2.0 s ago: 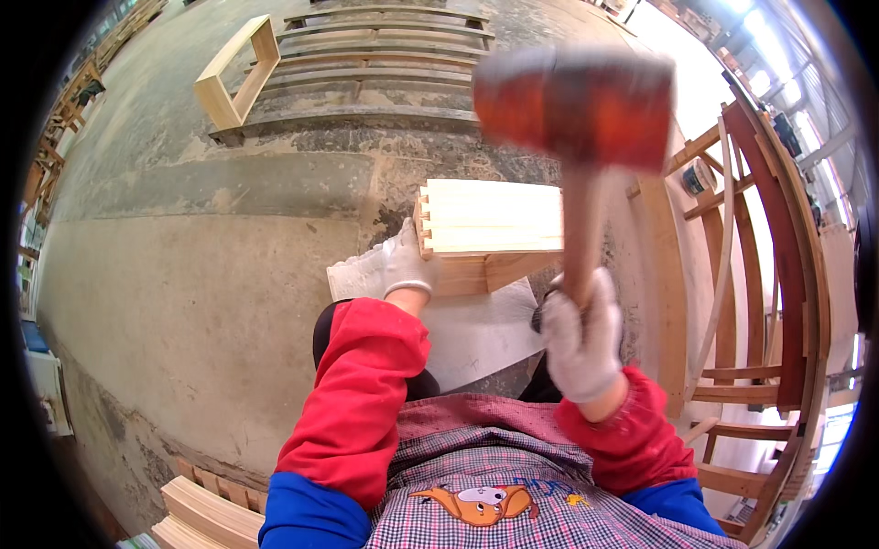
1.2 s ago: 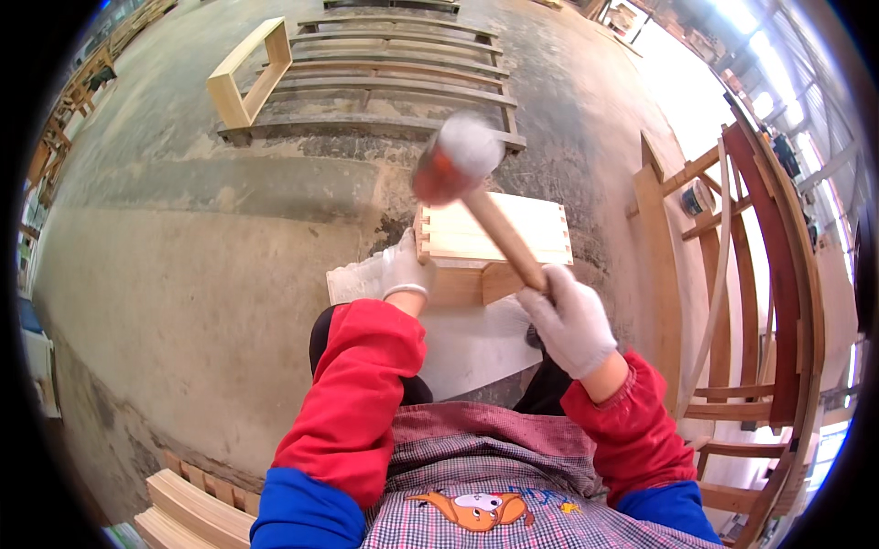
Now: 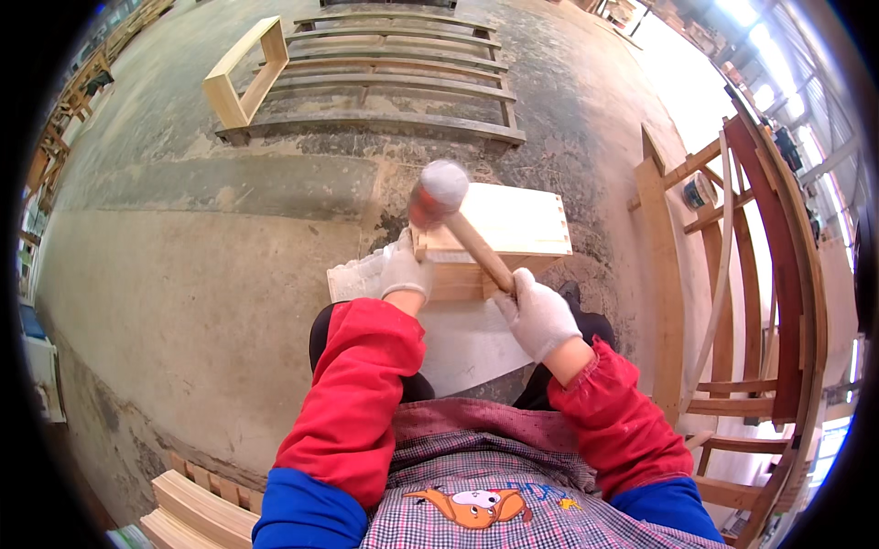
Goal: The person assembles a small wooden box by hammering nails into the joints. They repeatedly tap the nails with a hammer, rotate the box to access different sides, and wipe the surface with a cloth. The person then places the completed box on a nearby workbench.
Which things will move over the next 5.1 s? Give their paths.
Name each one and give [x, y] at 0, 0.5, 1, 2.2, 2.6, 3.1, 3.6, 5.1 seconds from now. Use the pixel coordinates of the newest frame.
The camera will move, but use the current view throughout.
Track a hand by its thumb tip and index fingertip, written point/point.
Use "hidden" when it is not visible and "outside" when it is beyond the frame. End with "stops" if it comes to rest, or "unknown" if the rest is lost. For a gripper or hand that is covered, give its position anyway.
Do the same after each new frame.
red-headed mallet with wooden handle: [459, 224] [455, 235] [464, 207] [504, 161] [479, 138] [497, 237] [540, 241] [537, 234]
left hand: [425, 260]/[406, 231] [423, 257]/[410, 235] [425, 243]/[408, 216] [418, 246]/[405, 224] [415, 247]/[402, 224] [393, 260]/[369, 218] [542, 544]/[660, 514] [481, 412]/[420, 208]
right hand: [496, 290]/[518, 291] [494, 309]/[515, 307] [516, 306]/[529, 290] [507, 267]/[523, 263] [512, 257]/[521, 257] [532, 313]/[546, 311] [542, 300]/[531, 317] [538, 293]/[530, 307]

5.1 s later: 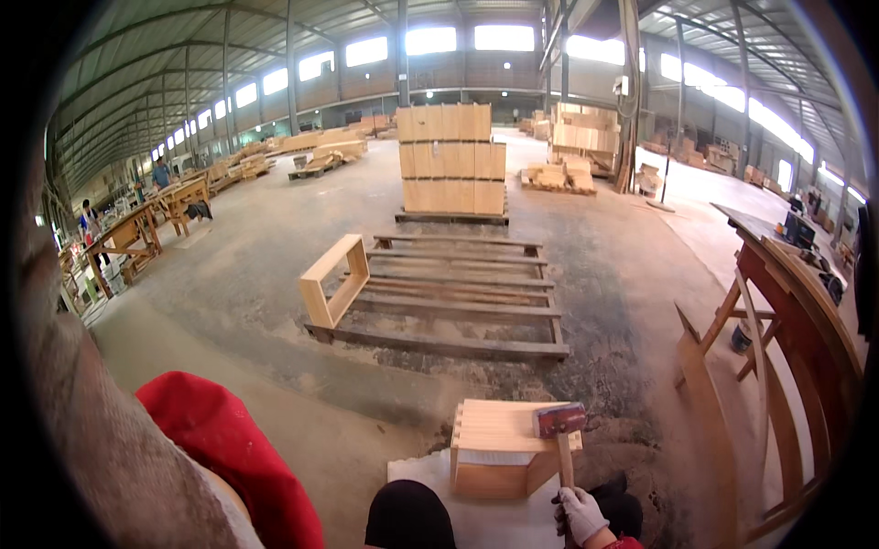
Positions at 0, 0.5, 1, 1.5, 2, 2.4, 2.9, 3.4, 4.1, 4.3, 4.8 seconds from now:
red-headed mallet with wooden handle: [563, 441] [566, 440] [657, 410] [634, 431] [585, 436] [719, 495] hidden hidden hidden hidden hidden
left hand: [435, 529]/[413, 433] [483, 418]/[431, 313] [513, 429]/[499, 399] [512, 431]/[498, 401] [503, 433]/[491, 402] [485, 417]/[482, 392] [418, 379]/[417, 362] [312, 468]/[305, 451] outside outside outside
right hand: [564, 488]/[557, 500] [564, 494]/[561, 501] [645, 482]/[660, 457] [621, 481]/[634, 471] [594, 483]/[606, 481] [694, 545]/[690, 545] unknown

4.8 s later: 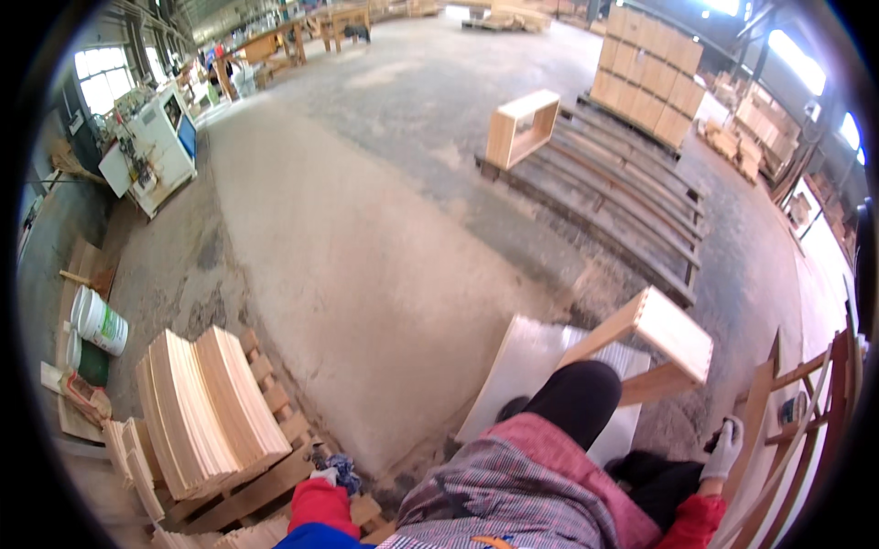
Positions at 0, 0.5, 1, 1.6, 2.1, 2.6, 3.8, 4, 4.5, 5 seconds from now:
claw hammer with black grip: [323, 461] [610, 360] [683, 442] [675, 451] [720, 422] [716, 394] [719, 394] [742, 388] [725, 381] [722, 383]
blue-grey patterned cloth: [343, 474] [630, 345] [703, 408] [714, 304] [683, 325] stops
left hand: [338, 462]/[326, 463] [597, 384]/[604, 350] [688, 419]/[698, 378] [721, 307]/[718, 289] [678, 339]/[684, 307] stops
right hand: [727, 422]/[724, 420] [678, 416]/[675, 397] [698, 423]/[688, 410] [676, 443]/[676, 438] [711, 429]/[710, 426] [708, 408]/[715, 400] [712, 403]/[713, 404] [724, 400]/[724, 399] [720, 387]/[719, 392] [716, 388]/[712, 396]

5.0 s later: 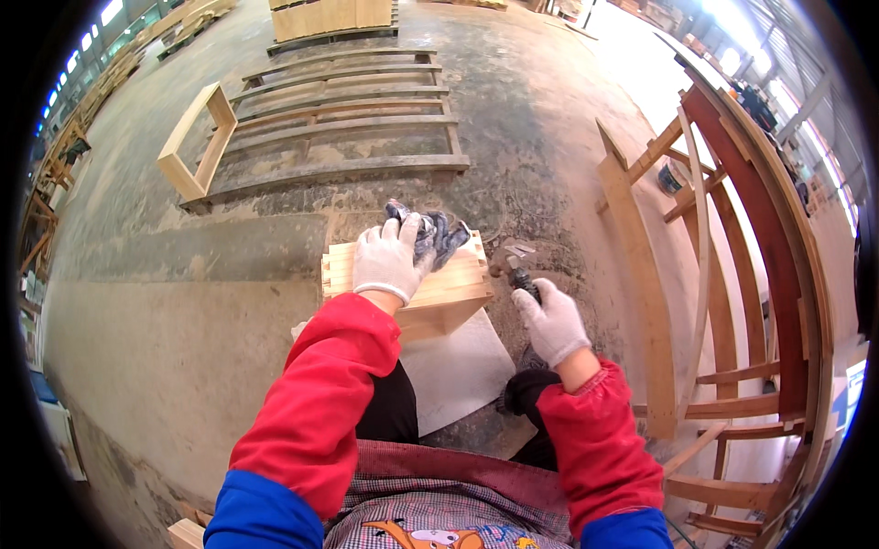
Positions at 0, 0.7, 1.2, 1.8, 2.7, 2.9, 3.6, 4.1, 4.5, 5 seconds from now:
claw hammer with black grip: [521, 279] [541, 257] [506, 263] [541, 225] [509, 239] [518, 227] [514, 223] [549, 220] [548, 224] [506, 261]
right hand: [516, 290]/[522, 295] [524, 278]/[530, 264] [505, 277]/[514, 274] [529, 261]/[534, 257] [512, 244]/[520, 250] [511, 242]/[521, 246] [510, 245]/[521, 250] [524, 250]/[528, 252] [532, 256]/[533, 256] [510, 265]/[519, 269]

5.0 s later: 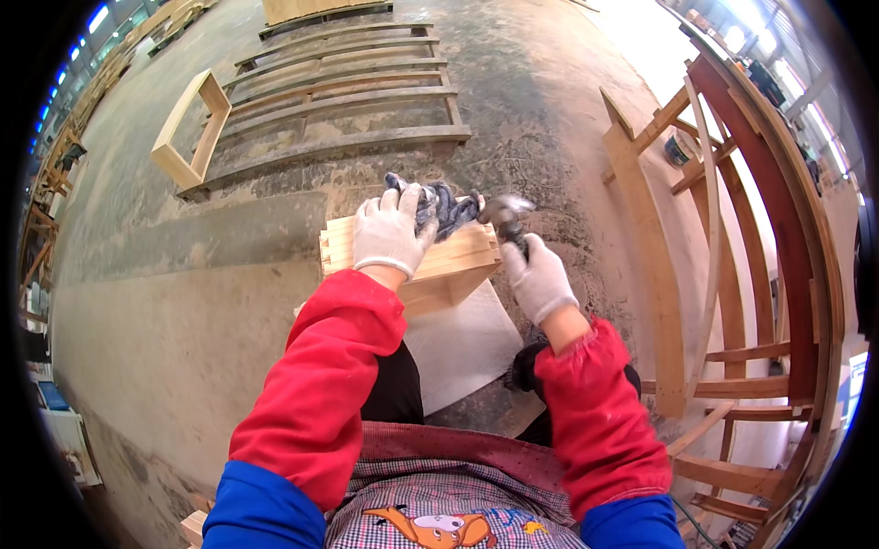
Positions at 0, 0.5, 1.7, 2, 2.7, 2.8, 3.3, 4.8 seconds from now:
claw hammer with black grip: [511, 231] [524, 237] [528, 245] [528, 268] [572, 242] [524, 268] [541, 251] [519, 231]
right hand: [515, 235]/[525, 240] [525, 255]/[537, 256] [528, 262]/[538, 261] [535, 278]/[543, 277] [549, 269]/[552, 268] [529, 279]/[540, 278] [538, 265]/[546, 266] [526, 240]/[533, 242]

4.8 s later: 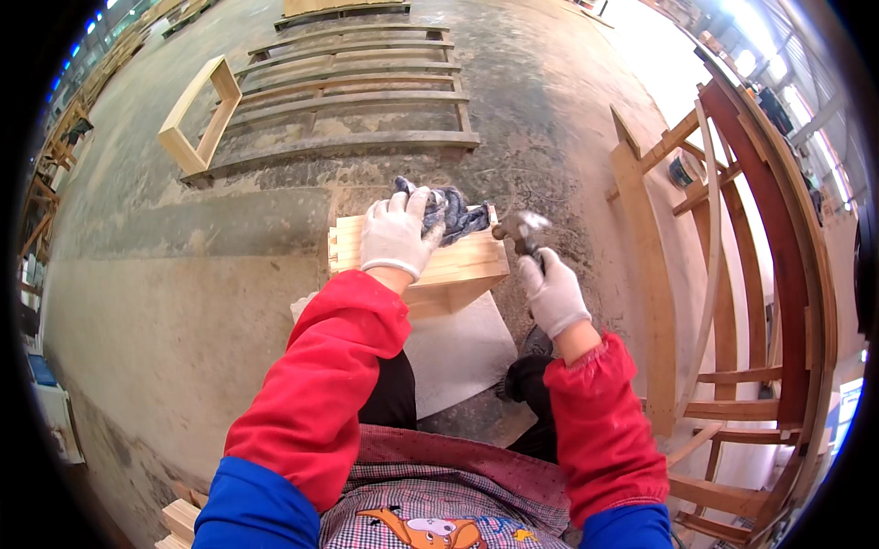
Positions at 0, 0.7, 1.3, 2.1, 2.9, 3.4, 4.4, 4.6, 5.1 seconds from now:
claw hammer with black grip: [526, 243] [565, 215] [538, 225] [530, 223] [556, 271] [538, 263] stops
blue-grey patterned cloth: [450, 213] [431, 199] [435, 202] [438, 204] [439, 205] [470, 294] hidden hidden [329, 399]
left hand: [436, 227]/[423, 190] [418, 219]/[414, 180] [422, 218]/[416, 183] [424, 221]/[417, 185] [429, 220]/[418, 185] [449, 299]/[462, 289] [329, 424]/[304, 418] [322, 439]/[309, 438] [328, 363]/[308, 348]
right hand: [532, 252]/[539, 255] [543, 237]/[541, 241] [535, 238]/[544, 242] [523, 238]/[532, 240] [550, 288]/[554, 293] [530, 277]/[539, 282] [521, 268]/[531, 272] [523, 270]/[533, 275] [525, 274]/[531, 278]

